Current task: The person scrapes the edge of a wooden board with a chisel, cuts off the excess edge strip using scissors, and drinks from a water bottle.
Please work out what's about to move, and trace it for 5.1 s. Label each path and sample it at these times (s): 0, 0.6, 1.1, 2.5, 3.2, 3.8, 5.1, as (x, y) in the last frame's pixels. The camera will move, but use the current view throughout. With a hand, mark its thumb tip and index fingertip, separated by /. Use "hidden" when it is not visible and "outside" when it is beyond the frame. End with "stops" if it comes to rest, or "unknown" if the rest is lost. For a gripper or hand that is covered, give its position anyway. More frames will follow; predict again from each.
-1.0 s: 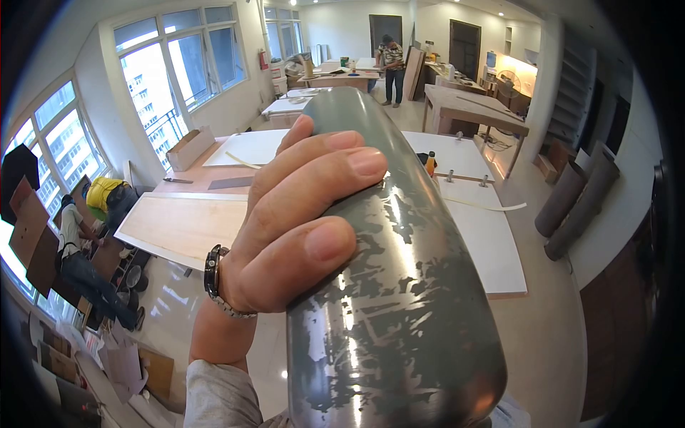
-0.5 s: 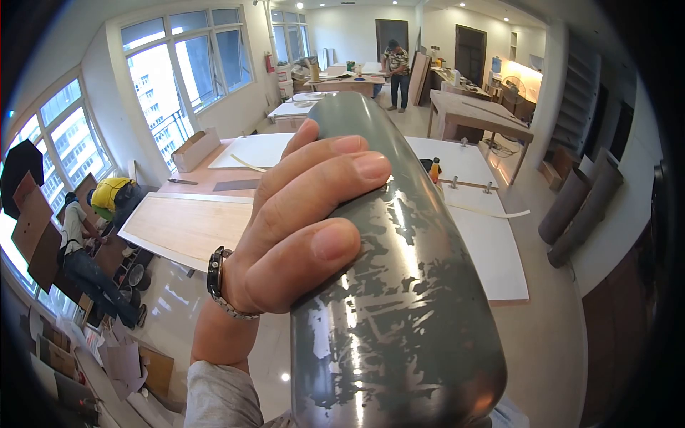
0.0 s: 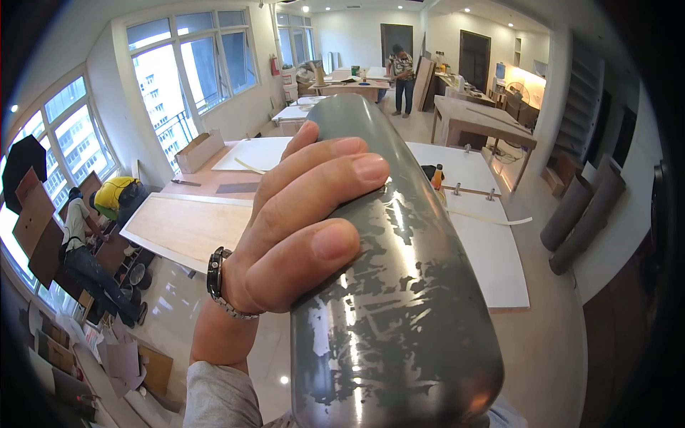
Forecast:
grey-green metal water bottle: (389, 265) (398, 258) hidden (351, 286) (223, 376) (177, 423) (512, 379)
left hand: (381, 254)/(342, 228) (388, 248)/(354, 213) unknown
right hand: (423, 374)/(431, 378) (424, 373)/(432, 378) (424, 372)/(431, 376) (417, 376)/(424, 379) (403, 382)/(411, 384) (399, 388)/(406, 392) (512, 412)/(513, 411)

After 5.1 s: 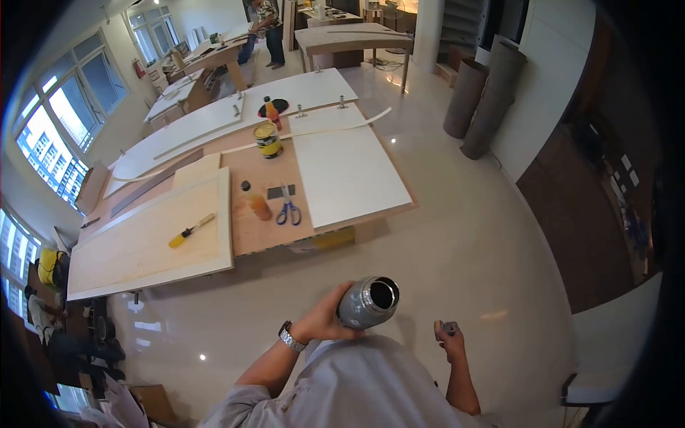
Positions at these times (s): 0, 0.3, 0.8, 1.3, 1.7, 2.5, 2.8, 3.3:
grey-green metal water bottle: (366, 304) (433, 271) (494, 192) (506, 149) (485, 121) (464, 68) (451, 57) (433, 42)
grey bottle cap with orange band: (449, 328) (476, 266) (526, 193) (525, 143) (498, 107) (472, 67) (455, 48) (434, 37)
left hand: (361, 335)/(359, 283) (418, 294)/(430, 253) (480, 206)/(494, 180) (501, 160)/(503, 140) (489, 131)/(480, 115) (466, 73)/(462, 64) (455, 61)/(448, 53) (436, 45)/(429, 39)
right hand: (436, 328)/(441, 325) (466, 283)/(475, 251) (512, 199)/(530, 188) (521, 149)/(526, 134) (499, 115)/(496, 101) (470, 72)/(472, 66) (456, 52)/(455, 46) (435, 40)/(434, 36)

